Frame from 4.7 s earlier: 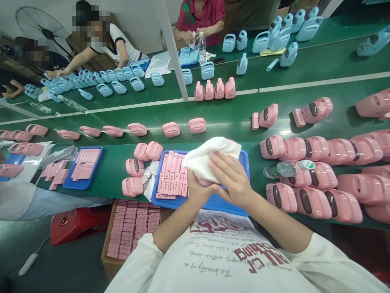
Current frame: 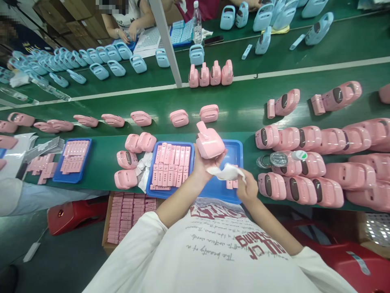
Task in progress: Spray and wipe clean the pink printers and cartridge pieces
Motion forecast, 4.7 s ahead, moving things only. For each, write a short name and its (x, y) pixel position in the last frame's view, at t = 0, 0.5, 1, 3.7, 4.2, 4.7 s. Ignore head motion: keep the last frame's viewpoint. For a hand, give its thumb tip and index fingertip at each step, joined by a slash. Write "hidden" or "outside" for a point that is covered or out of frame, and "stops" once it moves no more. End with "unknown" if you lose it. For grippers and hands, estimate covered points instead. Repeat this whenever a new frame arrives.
pink printer with handle: (209, 142) (207, 139) hidden (224, 107) stops
white wiping cloth: (227, 172) (225, 190) (230, 172) (214, 126) (205, 123) (192, 127)
pink printer with handle: (208, 113) (208, 113) (208, 113) (155, 212) (141, 228) (79, 201)
pink printer with handle: (179, 118) (179, 118) (179, 118) (179, 118) (179, 118) (173, 124)
small pink cartridge box: (229, 184) (227, 171) (241, 152) (223, 110) (233, 115) (233, 115)
right hand: (236, 175)/(228, 167) (220, 182)/(226, 180) (234, 159)/(233, 160) (214, 112)/(222, 111) (201, 115)/(202, 107) (185, 120)/(187, 121)

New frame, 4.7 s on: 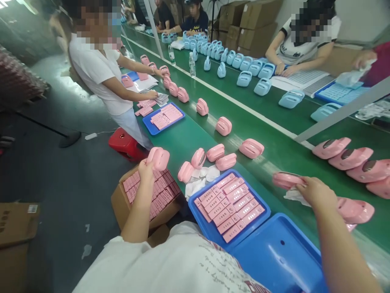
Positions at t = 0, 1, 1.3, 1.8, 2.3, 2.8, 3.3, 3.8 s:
white wiping cloth: (296, 196) (206, 148) (258, 163) (260, 177) (269, 188) (302, 228) outside hidden
pink printer with handle: (158, 159) (181, 154) (185, 154) stops
pink printer with handle: (288, 180) (198, 140) (202, 140) stops
pink printer with handle: (251, 148) (251, 148) (253, 146) (254, 159) (261, 169) (299, 202) outside (304, 259)
pink printer with handle: (224, 126) (224, 126) (224, 126) (219, 128) (178, 146) (181, 143) (195, 154) (195, 154)
left hand: (156, 160)/(151, 160) (177, 154)/(178, 152) (200, 129)/(202, 126) (219, 124)/(217, 123) (178, 142)/(177, 143) (182, 137)/(180, 136) (321, 292)/(309, 259) (283, 242)/(278, 226)
right hand: (295, 182)/(294, 182) (205, 139)/(205, 135) (259, 148)/(260, 146) (263, 164)/(260, 163) (274, 176)/(269, 173) (312, 214)/(301, 205) outside unknown

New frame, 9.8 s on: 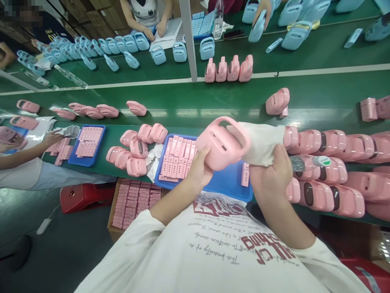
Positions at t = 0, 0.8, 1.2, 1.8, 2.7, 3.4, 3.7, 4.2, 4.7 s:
white wiping cloth: (262, 143) (240, 136) (239, 126) (247, 136) hidden hidden hidden (256, 154) (255, 153)
pink printer with handle: (222, 144) (228, 147) (227, 150) (220, 147) (235, 160) (247, 157) (238, 161) (232, 154) (239, 153)
left hand: (210, 143)/(213, 136) (230, 161)/(218, 138) (233, 168)/(207, 136) (231, 162)/(205, 133) (226, 179)/(225, 170) (226, 159)/(230, 135) (217, 146)/(236, 144) (219, 132)/(237, 142) (225, 132)/(239, 142)
right hand: (276, 151)/(265, 137) (252, 143)/(233, 133) (250, 130)/(238, 131) (245, 160)/(245, 140) (273, 155)/(227, 141) unknown

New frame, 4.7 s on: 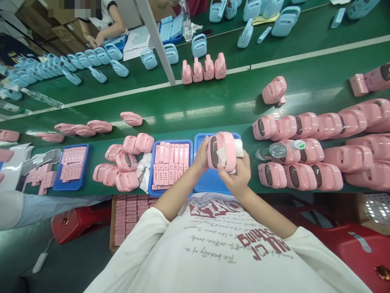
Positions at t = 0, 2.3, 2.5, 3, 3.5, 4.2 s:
white wiping cloth: (235, 150) (222, 140) (219, 144) (243, 152) (248, 157) (236, 152)
pink printer with handle: (222, 151) (227, 105) stops
small pink cartridge box: hidden (173, 155) (184, 150) (184, 135) (185, 136) (187, 138)
left hand: (206, 133)/(221, 140) (176, 155)/(172, 152) (186, 152)/(184, 148) (185, 136)/(184, 136) (184, 138)/(183, 134) (191, 146)/(186, 134)
right hand: (218, 166)/(224, 166) (221, 136)/(222, 136) (219, 141)/(220, 139) (242, 152)/(241, 152) (248, 155)/(246, 157) (238, 148)/(235, 148)

